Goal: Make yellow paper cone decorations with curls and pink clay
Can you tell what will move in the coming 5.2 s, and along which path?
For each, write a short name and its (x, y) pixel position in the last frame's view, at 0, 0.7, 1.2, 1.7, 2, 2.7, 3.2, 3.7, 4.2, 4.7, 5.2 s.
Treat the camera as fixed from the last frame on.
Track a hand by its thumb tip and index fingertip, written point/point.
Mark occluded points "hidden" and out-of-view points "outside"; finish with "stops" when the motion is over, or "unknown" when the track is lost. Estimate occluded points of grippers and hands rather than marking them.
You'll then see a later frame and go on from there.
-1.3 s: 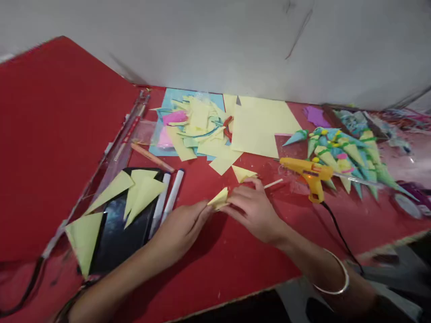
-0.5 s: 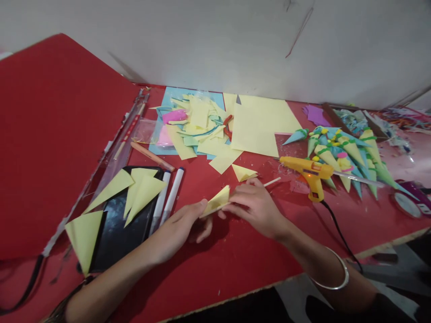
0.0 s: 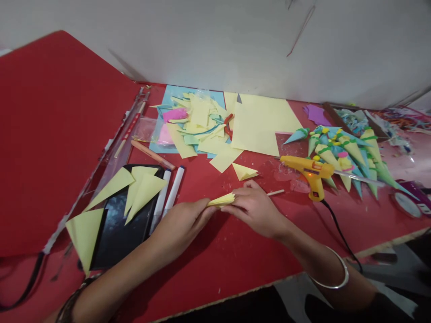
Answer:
thin wooden stick: (248, 200) (247, 204) (246, 206) (248, 206) (249, 206) (254, 210) (250, 216) (251, 213) (248, 212) (256, 210) (251, 211)
small yellow paper triangle stack: (223, 200) (223, 201) (224, 205) (224, 205) (225, 202) (220, 211) (224, 213) (218, 215) stops
left hand: (216, 207)/(206, 225) (217, 210)/(207, 227) (216, 213)/(204, 232) (217, 210)/(202, 236) (213, 212)/(206, 213) (212, 202)/(201, 230) (217, 221)/(207, 221) (212, 205)/(197, 243) (214, 211)/(204, 219) (214, 203)/(201, 239) (216, 205)/(209, 239)
right hand: (220, 208)/(225, 213) (220, 210)/(227, 217) (219, 213)/(223, 219) (219, 213)/(222, 220) (222, 208)/(232, 221) (229, 208)/(221, 206) (221, 221)/(220, 227) (227, 213)/(211, 204) (222, 215)/(214, 219) (225, 212)/(220, 207) (223, 216)/(220, 214)

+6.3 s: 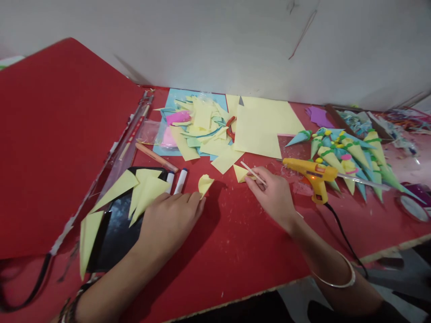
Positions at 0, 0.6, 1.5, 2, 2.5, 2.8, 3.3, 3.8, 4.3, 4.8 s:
thin wooden stick: (269, 188) (270, 187) (257, 185) (244, 199) (246, 197) (249, 197) (253, 190) (251, 190) (244, 198) (242, 194)
small yellow paper triangle stack: (240, 173) (240, 174) (222, 203) (217, 200) (220, 200) (223, 200) (225, 190) (227, 189) (221, 196) (222, 187)
left hand: (201, 201)/(191, 212) (213, 207)/(198, 214) (213, 202)/(220, 191) (205, 198)/(213, 180) (215, 207)/(223, 190) (216, 206)/(224, 190) (224, 201)/(223, 179) (225, 200)/(227, 178) (224, 207)/(224, 181) (219, 203)/(230, 191)
right hand: (247, 178)/(248, 178) (248, 175)/(249, 177) (245, 186)/(236, 184) (227, 205)/(227, 203) (225, 206)/(227, 207) (227, 208)/(226, 206) (230, 199)/(230, 199) (231, 198)/(230, 199) (227, 203)/(229, 208) (227, 198)/(225, 203)

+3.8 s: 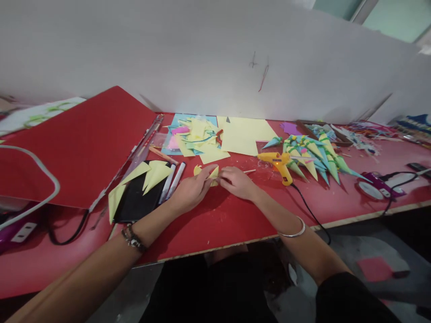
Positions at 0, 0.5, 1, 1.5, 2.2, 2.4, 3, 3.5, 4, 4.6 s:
thin wooden stick: (232, 175) (225, 179) (223, 176) (217, 176) (224, 175) (226, 175) (225, 175) (225, 174) (227, 172) (227, 178)
small yellow paper triangle stack: (213, 175) (208, 177) (209, 170) (202, 173) (206, 173) (206, 173) (202, 173) (203, 175) stops
left hand: (211, 179)/(214, 167) (209, 181)/(210, 166) (205, 178)/(214, 172) (205, 177)/(210, 175) (201, 178)/(200, 187) (199, 177)/(196, 189) (199, 176)/(193, 189) (199, 176)/(196, 190) (200, 177)/(196, 190) (201, 185)/(195, 185)
right hand: (216, 180)/(217, 184) (212, 181)/(215, 188) (212, 177)/(212, 184) (205, 179)/(203, 187) (205, 179)/(203, 184) (207, 179)/(208, 186) (209, 177)/(206, 184) (208, 184)/(207, 182) (205, 180)/(209, 184) (206, 180)/(210, 187)

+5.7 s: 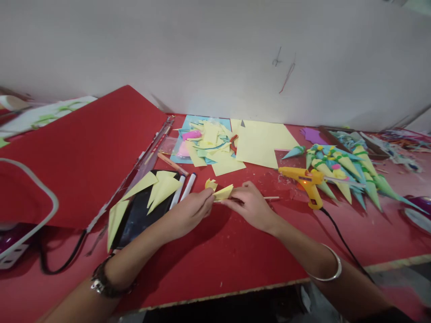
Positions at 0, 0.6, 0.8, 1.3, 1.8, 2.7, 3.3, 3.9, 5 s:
thin wooden stick: (246, 199) (246, 200) (247, 202) (244, 206) (246, 207) (246, 210) (253, 207) (251, 210) (252, 204)
small yellow paper triangle stack: (224, 193) (226, 192) (226, 193) (227, 196) (230, 200) (229, 200) (227, 207) (229, 203) (223, 201)
left hand: (216, 198)/(211, 211) (217, 194)/(206, 215) (216, 192)/(205, 218) (220, 208)/(210, 206) (221, 214)/(204, 215) (221, 211)/(215, 205) (217, 196)/(201, 220) (219, 204)/(205, 215) (217, 197)/(202, 221)
right hand: (221, 201)/(225, 208) (222, 199)/(222, 203) (223, 200)/(216, 200) (224, 205)/(215, 204) (222, 210)/(215, 211) (224, 207)/(225, 221) (227, 205)/(219, 201) (223, 209)/(218, 215) (225, 204)/(225, 204)

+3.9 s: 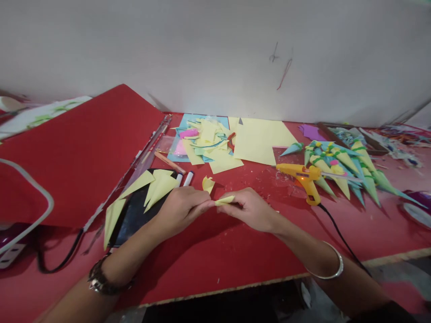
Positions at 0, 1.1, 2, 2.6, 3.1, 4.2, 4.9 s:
thin wooden stick: (248, 207) (249, 201) (252, 200) (252, 208) (257, 190) (254, 193) (255, 194)
small yellow paper triangle stack: (225, 200) (219, 198) (220, 199) (216, 197) (214, 191) (227, 190) (227, 186)
left hand: (215, 201)/(202, 213) (213, 194)/(198, 219) (215, 196)/(200, 215) (213, 189)/(206, 211) (203, 190)/(195, 204) (205, 193)/(209, 186) (208, 195)/(212, 183)
right hand: (219, 207)/(215, 213) (221, 201)/(222, 202) (220, 202)/(230, 204) (218, 201)/(228, 205) (238, 179)/(235, 177) (233, 187)/(233, 188) (233, 186)/(238, 189)

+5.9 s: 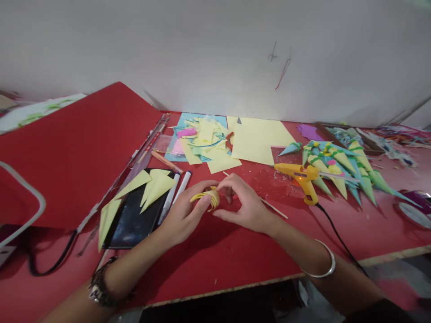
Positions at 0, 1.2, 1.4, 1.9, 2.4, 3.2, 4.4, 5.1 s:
small yellow paper triangle stack: (209, 196) (214, 204) (218, 202) (213, 193) (212, 189) (213, 190) (214, 190) (217, 201)
small yellow paper triangle stack: (215, 199) (216, 200) (219, 197) (217, 194) (219, 184) (218, 189) (231, 186) (224, 205)
left hand: (212, 193)/(221, 188) (220, 210)/(218, 192) (219, 207)/(218, 188) (213, 201)/(214, 184) (200, 188)/(203, 187) (214, 198)/(207, 200) (206, 198)/(207, 197) (207, 204)/(215, 207)
right hand: (215, 213)/(217, 195) (222, 198)/(221, 201) (225, 196)/(225, 201) (227, 194)/(230, 202) (230, 191)/(233, 199) (226, 194)/(231, 202) (240, 178)/(234, 178) (226, 198)/(217, 200)

